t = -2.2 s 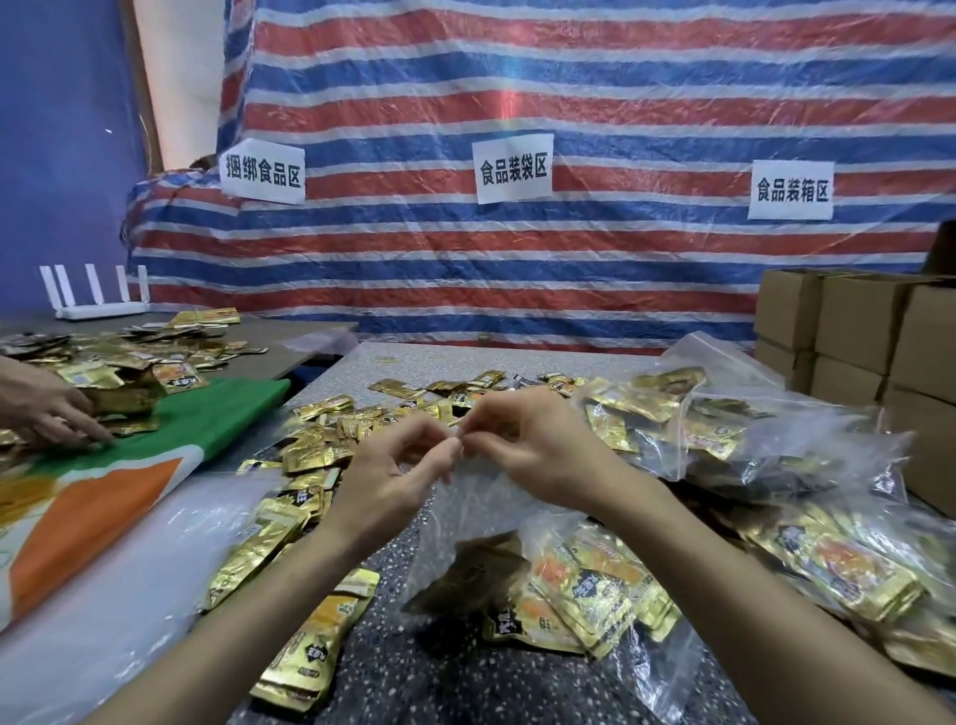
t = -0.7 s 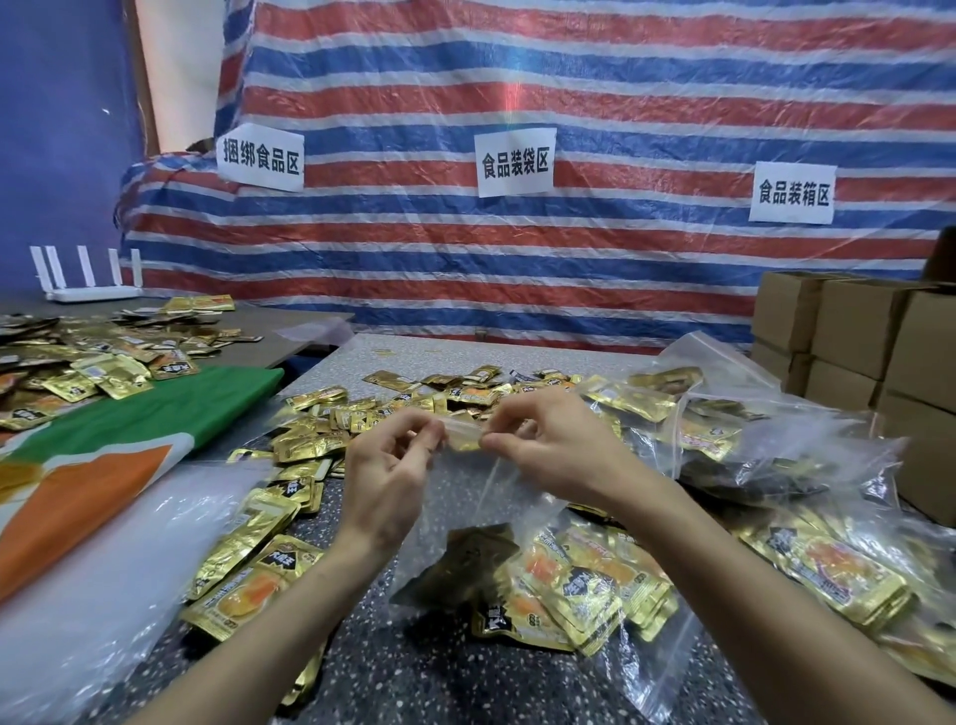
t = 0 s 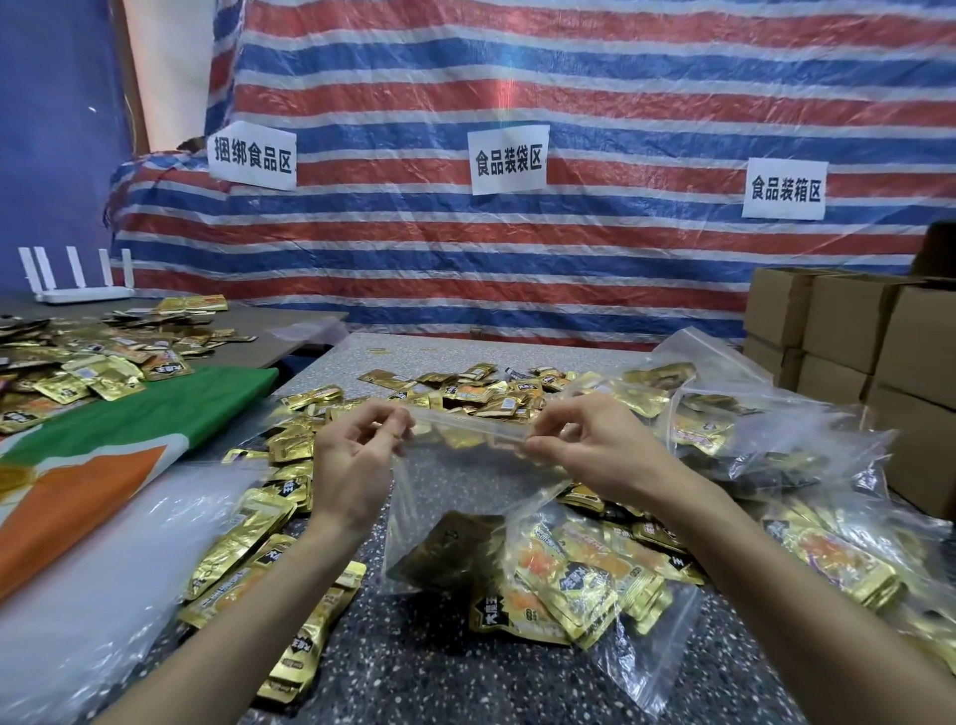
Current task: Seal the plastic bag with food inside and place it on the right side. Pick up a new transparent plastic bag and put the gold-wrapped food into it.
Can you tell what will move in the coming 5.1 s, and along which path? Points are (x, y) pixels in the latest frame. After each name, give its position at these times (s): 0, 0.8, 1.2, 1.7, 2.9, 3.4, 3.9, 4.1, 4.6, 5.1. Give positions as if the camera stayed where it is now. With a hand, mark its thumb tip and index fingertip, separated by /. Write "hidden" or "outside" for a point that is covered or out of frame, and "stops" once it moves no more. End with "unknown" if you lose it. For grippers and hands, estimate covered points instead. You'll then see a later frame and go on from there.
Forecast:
clear zip bag of gold snack packets: (463, 516) (322, 489) (425, 481) (545, 492) (683, 521) stops
clear zip bag of gold snack packets: (590, 586) (590, 586) (572, 578) (619, 551) (574, 571) (549, 591) stops
gold snack packet with black label: (512, 616) (512, 616) (512, 616) (563, 619) (507, 613) (546, 622) (581, 630) stops
clear zip bag with red seal line: hidden hidden hidden hidden (199, 505) (263, 459) (467, 493) (482, 499) (452, 549) (445, 530)
left hand: (397, 413)/(415, 426) (226, 414)/(243, 418) (431, 406)/(445, 417) (607, 389)/(623, 399) (210, 532)/(184, 551) (244, 472)/(250, 476) (416, 529)/(429, 523) (411, 561)/(439, 535) (451, 503)/(451, 523) (445, 475)/(437, 473)
right hand: (521, 440)/(528, 453) (702, 521)/(710, 528) (560, 627)/(544, 557) (566, 586)/(598, 591) (493, 558)/(486, 545) (496, 551)/(489, 547) (506, 481)/(490, 490) (517, 488)/(507, 502) (482, 524)/(511, 537) (485, 487)/(520, 491)

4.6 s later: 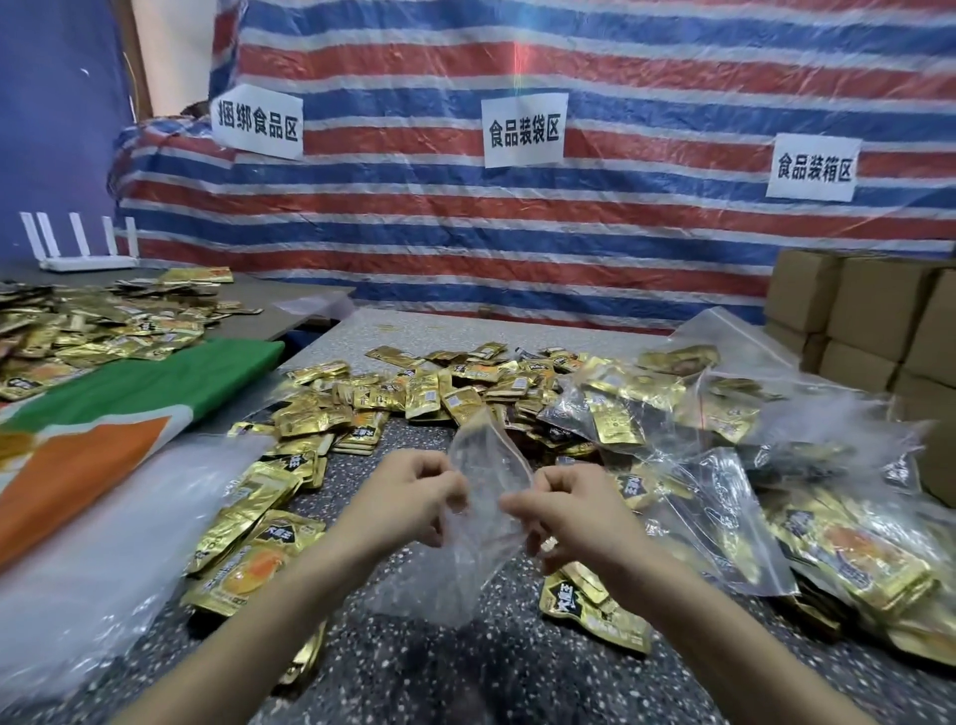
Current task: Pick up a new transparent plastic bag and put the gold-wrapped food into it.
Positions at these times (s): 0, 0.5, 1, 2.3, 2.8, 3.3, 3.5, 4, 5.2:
clear zip bag with red seal line: (466, 531) (457, 510) (427, 497) (431, 526) (464, 513) (442, 506) (458, 500) (430, 501) (429, 503)
bundle of gold snack packets: hidden hidden (508, 405) (475, 448) (484, 428) (429, 521) (444, 517) (418, 524) (416, 528)
bundle of gold snack packets: hidden hidden hidden hidden hidden hidden hidden (495, 386) (508, 369)
left hand: (465, 484)/(465, 504) (458, 454)/(449, 452) (434, 436)/(432, 461) (398, 426)/(410, 464) (440, 445)/(445, 443) (409, 421)/(415, 407) (420, 431)/(420, 431) (421, 452)/(411, 446) (421, 453)/(413, 444)
right hand: (498, 506)/(530, 521) (500, 468)/(537, 473) (492, 437)/(473, 412) (516, 437)/(495, 446) (510, 372)/(514, 380) (454, 394)/(464, 403) (488, 378)/(486, 389) (470, 426)/(474, 407) (527, 330)/(531, 331)

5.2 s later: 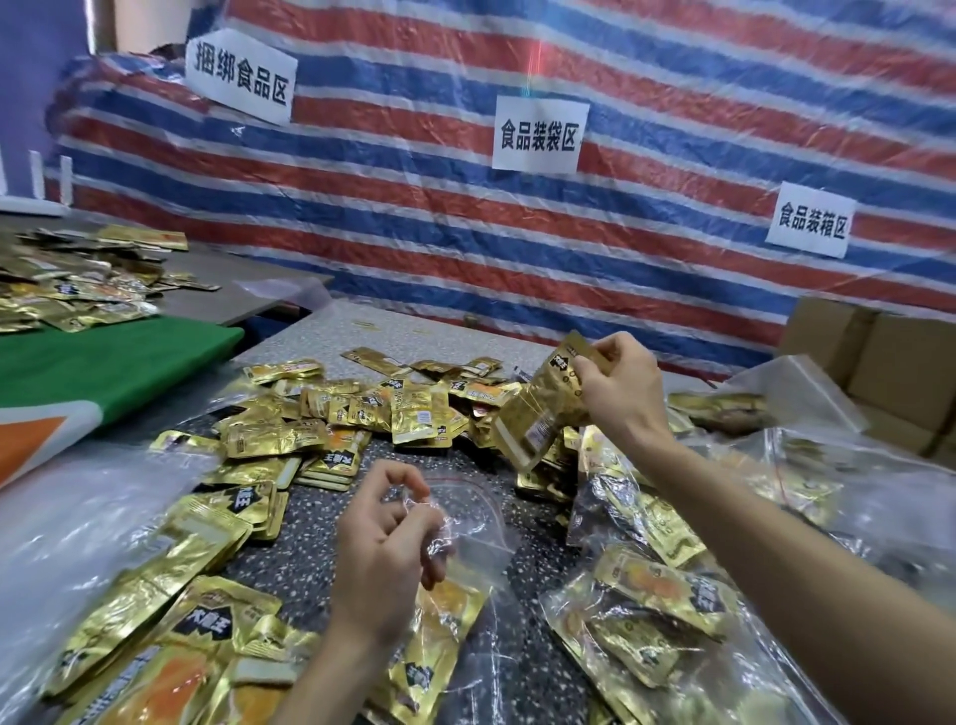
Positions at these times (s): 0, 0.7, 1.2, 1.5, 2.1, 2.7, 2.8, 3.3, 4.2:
clear zip bag with red seal line: (451, 598) (446, 625) (436, 641) (453, 598) (476, 611) (499, 590) (505, 590) (531, 593) (512, 631)
bundle of gold snack packets: (430, 640) (422, 667) outside (407, 663) (448, 657) (470, 654) (477, 656) (530, 666) (511, 660)
bundle of gold snack packets: (547, 401) (502, 484) (436, 623) (453, 607) (476, 626) (487, 623) (494, 627) (543, 644) (520, 645)
left hand: (440, 516)/(432, 503) (434, 483)/(427, 478) (434, 472)/(424, 448) (396, 456)/(403, 418) (482, 495)/(501, 483) (416, 460)/(425, 450) (397, 451)/(416, 444) (432, 449)/(430, 440) (468, 474)/(478, 481)
right hand: (577, 354)/(584, 357) (524, 431)/(527, 424) (458, 548)/(471, 574) (485, 528)/(488, 522) (575, 524)/(562, 494) (631, 523)/(627, 521) (638, 516)/(626, 509) (663, 479)/(626, 487) (466, 478)/(450, 459)

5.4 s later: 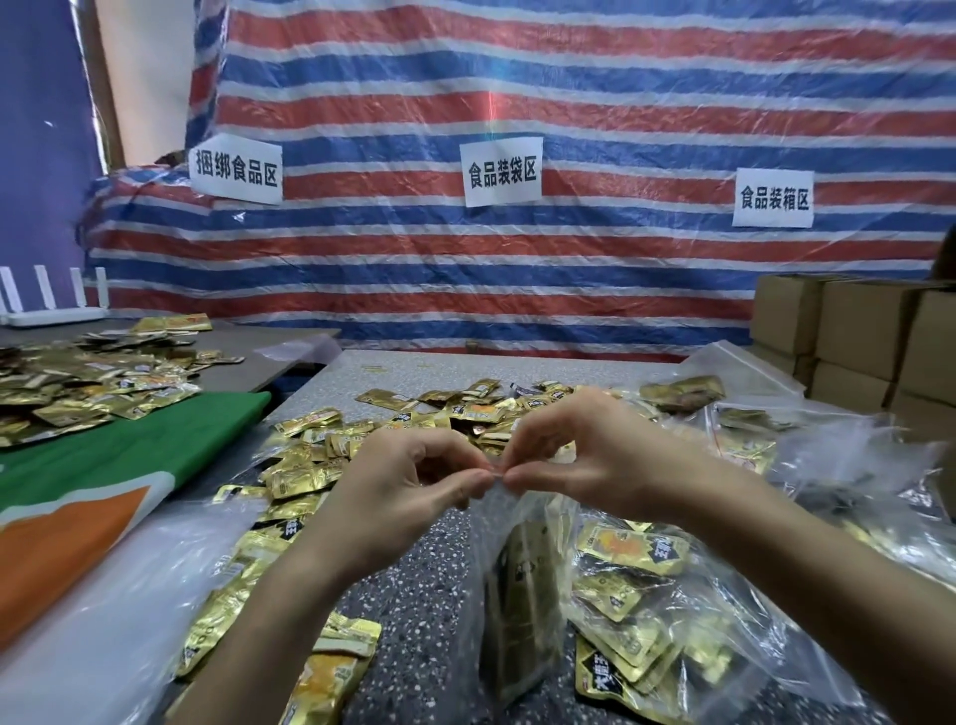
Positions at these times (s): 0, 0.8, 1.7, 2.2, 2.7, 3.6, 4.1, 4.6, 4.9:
clear zip bag with red seal line: (515, 590) (516, 611) (526, 617) (520, 619) (511, 601) (507, 591) (511, 588) (511, 586) (519, 617)
bundle of gold snack packets: (515, 613) (516, 620) (527, 635) (527, 642) (518, 630) (514, 622) (516, 625) (514, 618) (523, 630)
bundle of gold snack packets: (526, 601) (542, 634) (551, 649) (549, 654) (535, 644) (522, 636) (524, 638) (522, 637) (535, 651)
left hand: (493, 483)/(498, 477) (498, 501)/(497, 512) (500, 480)/(498, 501) (499, 489)/(494, 518) (462, 483)/(457, 517) (422, 473)/(428, 500) (423, 477)/(430, 502) (411, 478)/(415, 502) (563, 491)/(540, 459)
right hand: (497, 485)/(495, 484) (512, 499)/(519, 509) (487, 496)/(498, 496) (494, 492)/(485, 489) (529, 499)/(534, 506) (607, 498)/(605, 507) (611, 501)/(625, 515) (623, 498)/(626, 508) (588, 488)/(592, 498)

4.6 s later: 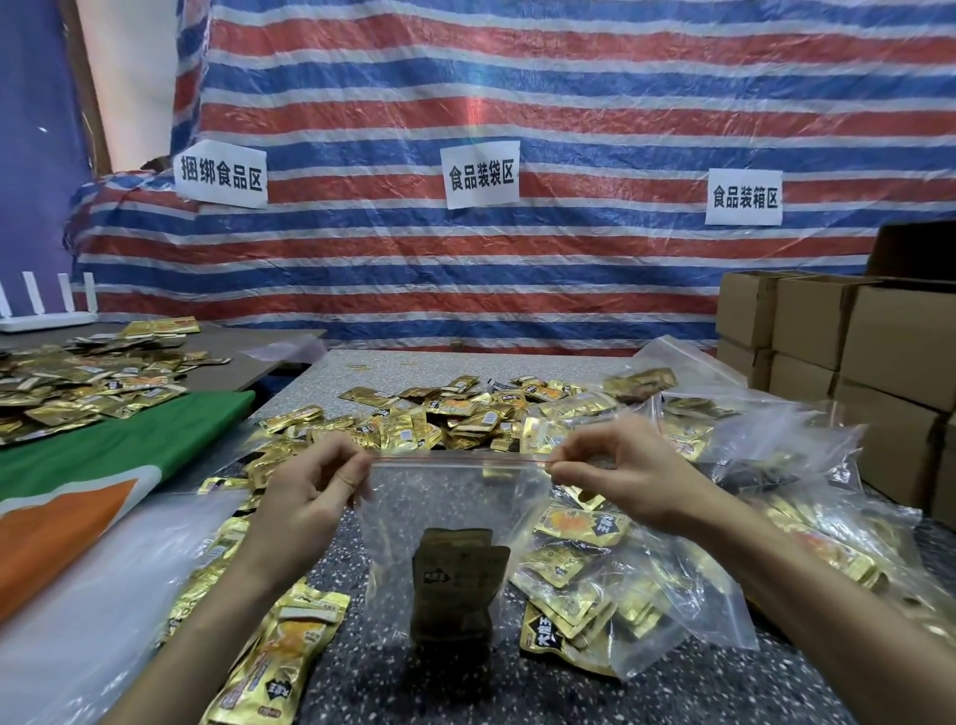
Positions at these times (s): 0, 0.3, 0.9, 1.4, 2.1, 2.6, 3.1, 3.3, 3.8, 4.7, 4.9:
clear zip bag with red seal line: (451, 550) (452, 573) (447, 581) (439, 589) (432, 613) (433, 617) (435, 610) (438, 610) (452, 591) (458, 582) (456, 581)
bundle of gold snack packets: (453, 577) (455, 584) (456, 578) (457, 589) (457, 611) (463, 613) (447, 596) (450, 603) (452, 588) stops
bundle of gold snack packets: (459, 592) (464, 600) (465, 596) (466, 607) (465, 620) (471, 622) (455, 607) (458, 613) (459, 607) stops
left hand: (366, 460)/(369, 481) (486, 465)/(474, 440) (497, 464)/(492, 468) (496, 478)/(490, 481) (505, 506)/(502, 508) (504, 494)/(504, 505) (489, 484)/(485, 492) (490, 492)/(481, 500) (486, 480)/(477, 494) (463, 484)/(463, 495) (476, 484)/(473, 494)
right hand: (550, 474)/(553, 483) (521, 465)/(522, 474) (501, 470)/(502, 477) (497, 482)/(493, 484) (500, 500)/(492, 497) (502, 496)/(503, 504) (490, 487)/(495, 498) (493, 485)/(497, 493) (495, 474)/(498, 486) (488, 489)/(490, 492) (483, 484)/(486, 489)

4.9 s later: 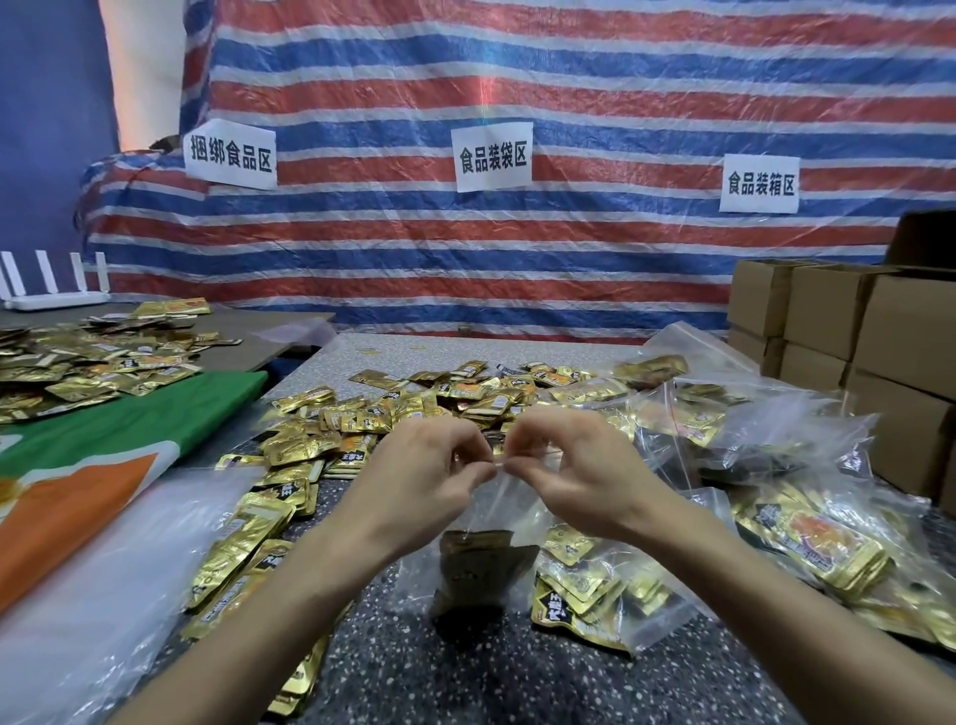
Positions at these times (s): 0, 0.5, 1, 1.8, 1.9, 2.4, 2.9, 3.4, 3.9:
clear zip bag with red seal line: (475, 553) (479, 550) (484, 555) (493, 555) (489, 556) (485, 555) (492, 525) (540, 488) (686, 486)
bundle of gold snack packets: (476, 562) (485, 559) (494, 561) (499, 563) (498, 565) (499, 564) (507, 547) (533, 510) hidden
bundle of gold snack packets: (485, 577) (494, 575) (503, 576) (509, 578) (508, 582) (508, 582) (498, 560) (521, 516) hidden
left hand: (494, 461)/(492, 471) (491, 462)/(488, 466) (487, 465)/(485, 468) (483, 475)/(475, 473) (478, 470)/(467, 476) (477, 462)/(480, 474) (458, 416)/(467, 428) (525, 355)/(532, 371) (620, 432)/(629, 413)
right hand: (501, 461)/(505, 466) (507, 467)/(507, 472) (514, 466)/(512, 472) (499, 465)/(502, 472) (504, 468)/(500, 477) (483, 478)/(480, 480) (544, 475)/(550, 478) (618, 464)/(623, 461) (619, 517)/(621, 511)

